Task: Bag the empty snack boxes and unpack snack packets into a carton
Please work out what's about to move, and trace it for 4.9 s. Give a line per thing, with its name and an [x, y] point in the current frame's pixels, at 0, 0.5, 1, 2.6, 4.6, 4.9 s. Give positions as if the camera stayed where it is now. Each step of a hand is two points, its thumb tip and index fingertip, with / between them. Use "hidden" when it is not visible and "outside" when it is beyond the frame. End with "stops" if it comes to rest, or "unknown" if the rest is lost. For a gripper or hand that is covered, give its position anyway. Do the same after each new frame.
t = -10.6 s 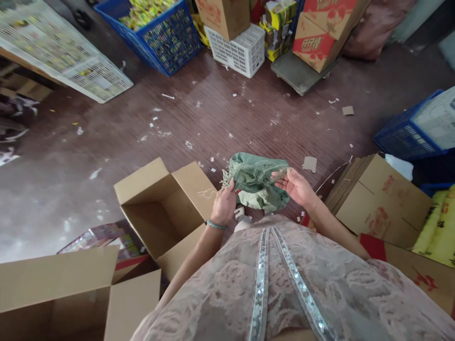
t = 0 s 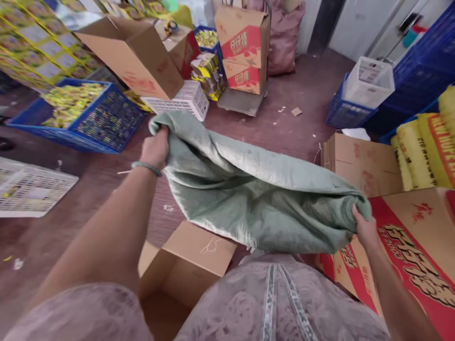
green woven sack: [256, 191] [267, 182] [256, 176] [244, 178] [245, 185] [247, 188]
right hand: [351, 205]/[352, 205] [321, 201]/[319, 206] [291, 191]/[294, 186] [249, 167]/[249, 165] [244, 175]/[245, 175] [277, 193]/[277, 193]

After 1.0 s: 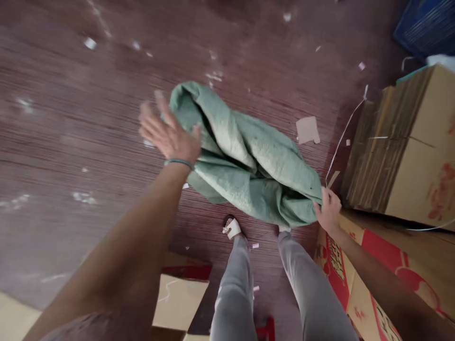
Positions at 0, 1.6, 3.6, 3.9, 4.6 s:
green woven sack: [245, 159] [222, 157] [225, 171] [230, 170] [232, 171]
left hand: [209, 125]/[169, 114] [229, 165]/[219, 155] [267, 224]/[266, 227] [241, 203]/[241, 199] [267, 227]/[271, 223]
right hand: [314, 202]/[321, 190] [231, 139]/[232, 132] [220, 153]/[224, 150] [282, 185]/[282, 184] [220, 148]/[226, 137]

